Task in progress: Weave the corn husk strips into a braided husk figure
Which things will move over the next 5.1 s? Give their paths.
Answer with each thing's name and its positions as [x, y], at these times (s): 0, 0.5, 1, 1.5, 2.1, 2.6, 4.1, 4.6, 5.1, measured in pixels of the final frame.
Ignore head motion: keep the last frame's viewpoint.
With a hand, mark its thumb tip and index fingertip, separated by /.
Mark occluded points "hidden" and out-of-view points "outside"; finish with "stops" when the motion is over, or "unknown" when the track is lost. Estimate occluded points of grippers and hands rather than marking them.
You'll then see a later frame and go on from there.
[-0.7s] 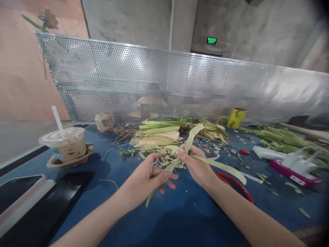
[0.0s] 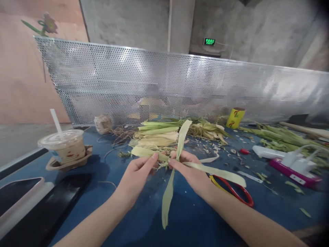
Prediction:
braided corn husk figure: [174, 161] [170, 166] [165, 170] [169, 165] [164, 163] [167, 160] [164, 168] stops
left hand: [160, 154]/[158, 172] [153, 148]/[142, 175] [161, 156]/[161, 168] [155, 150]/[147, 158] [166, 170]/[163, 174] [162, 165]/[163, 173] [164, 160]/[160, 171] [160, 157]/[158, 167] [158, 153]/[157, 163]
right hand: [169, 160]/[172, 163] [165, 168]/[169, 171] [163, 173]/[167, 188] [171, 160]/[166, 171] [169, 169]/[165, 160] [167, 165]/[168, 166] [163, 169]/[164, 175] [166, 170]/[170, 174] [166, 166]/[166, 173]

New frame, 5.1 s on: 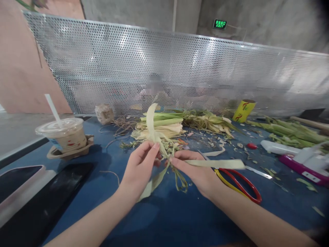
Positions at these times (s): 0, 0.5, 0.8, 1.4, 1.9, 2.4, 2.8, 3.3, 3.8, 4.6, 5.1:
braided corn husk figure: [169, 161] [172, 149] [177, 157] [171, 161] [176, 159] [168, 158] [167, 155] [171, 158] [169, 163] [170, 157] [173, 155]
left hand: [161, 145]/[160, 156] [172, 154]/[175, 160] [178, 163]/[180, 164] [178, 160]/[174, 173] [180, 167]/[183, 163] [171, 157]/[163, 164] [169, 156]/[166, 157] [170, 154]/[169, 155] [163, 146]/[157, 156] [175, 157]/[173, 166] [171, 155]/[167, 152]
right hand: [169, 159]/[170, 167] [181, 151]/[173, 150] [180, 148]/[180, 149] [183, 154]/[185, 151] [187, 148]/[186, 144] [173, 163]/[180, 167] [173, 163]/[172, 159] [171, 159]/[167, 165] [169, 162]/[169, 167] [178, 150]/[165, 144] [178, 149]/[170, 152]

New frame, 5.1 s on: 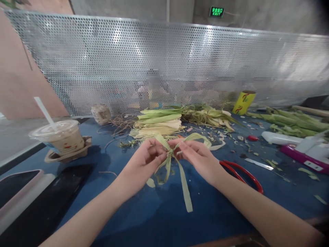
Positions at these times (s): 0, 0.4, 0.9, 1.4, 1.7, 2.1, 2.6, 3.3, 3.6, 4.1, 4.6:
braided corn husk figure: [170, 152] [171, 156] [171, 153] [173, 154] [174, 154] [171, 156] [169, 156] [170, 158] [170, 159] [171, 159] [166, 154]
left hand: [168, 153]/[164, 150] [165, 156]/[158, 148] [165, 158]/[151, 154] [164, 157]/[150, 154] [166, 159]/[154, 157] [167, 154]/[168, 161] [164, 152]/[165, 159] [168, 161]/[168, 163] [169, 163]/[167, 168] [168, 166]/[167, 172] [169, 158]/[165, 159]
right hand: [175, 146]/[167, 149] [167, 160]/[172, 160] [171, 154]/[177, 157] [176, 148]/[175, 155] [172, 153]/[175, 151] [171, 152]/[169, 163] [166, 166]/[170, 167] [172, 160]/[169, 154] [170, 162]/[174, 161] [171, 159]/[176, 158] [172, 161]/[171, 156]

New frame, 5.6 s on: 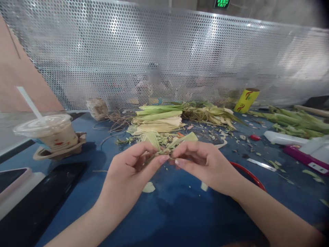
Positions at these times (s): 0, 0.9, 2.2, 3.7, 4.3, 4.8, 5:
braided corn husk figure: [169, 152] [170, 164] [171, 160] [177, 155] [168, 163] [169, 164] [171, 161]
left hand: [164, 159]/[160, 160] [172, 171]/[176, 172] [174, 161]/[174, 154] [171, 175]/[169, 158] [162, 152]/[165, 157] [162, 154]/[163, 159] [172, 161]/[173, 163]
right hand: [175, 164]/[173, 160] [185, 148]/[183, 155] [170, 160]/[172, 163] [178, 151]/[176, 153] [167, 174]/[169, 176] [167, 170]/[170, 175] [168, 166]/[174, 170]

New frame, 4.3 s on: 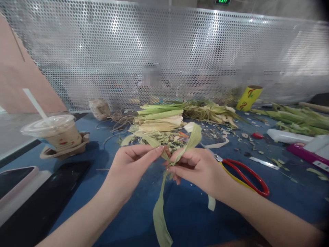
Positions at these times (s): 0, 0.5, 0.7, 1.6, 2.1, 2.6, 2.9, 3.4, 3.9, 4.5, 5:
braided corn husk figure: [170, 161] [170, 162] [172, 159] [169, 160] [166, 156] [169, 157] [164, 156] [162, 158] [163, 155] [166, 158] [157, 151]
left hand: [164, 151]/[166, 155] [163, 153]/[165, 157] [173, 159]/[175, 162] [168, 161]/[161, 175] [171, 159]/[174, 163] [176, 167]/[179, 171] [170, 151]/[168, 159] [165, 149]/[164, 156] [168, 149]/[169, 157] [174, 157]/[174, 156] [165, 149]/[164, 147]
right hand: [169, 172]/[171, 174] [168, 168]/[172, 173] [169, 164]/[175, 168] [171, 164]/[178, 169] [172, 159]/[168, 158] [172, 152]/[179, 163] [174, 158]/[170, 163] [175, 163]/[173, 167] [177, 157]/[177, 161] [176, 152]/[179, 161] [169, 165]/[158, 163]

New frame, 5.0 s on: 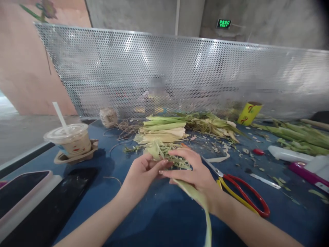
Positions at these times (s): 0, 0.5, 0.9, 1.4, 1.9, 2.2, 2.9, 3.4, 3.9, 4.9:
braided corn husk figure: [163, 163] [173, 165] [168, 165] [170, 167] [174, 169] [174, 171] [175, 178] [174, 175] [178, 175] [173, 176]
left hand: [171, 162]/[169, 160] [175, 171]/[173, 168] [169, 163]/[163, 164] [172, 167]/[164, 169] [178, 178]/[174, 177] [181, 181]/[176, 183] [177, 188]/[173, 190] [179, 184]/[175, 193] [181, 176]/[183, 190] [182, 172]/[179, 183]
right hand: [173, 177]/[163, 175] [175, 164]/[177, 170] [173, 181]/[172, 182] [175, 177]/[174, 177] [180, 166]/[173, 165] [177, 170]/[183, 166] [178, 179]/[178, 183] [175, 177]/[183, 180] [180, 162]/[176, 162] [180, 182]/[173, 177]

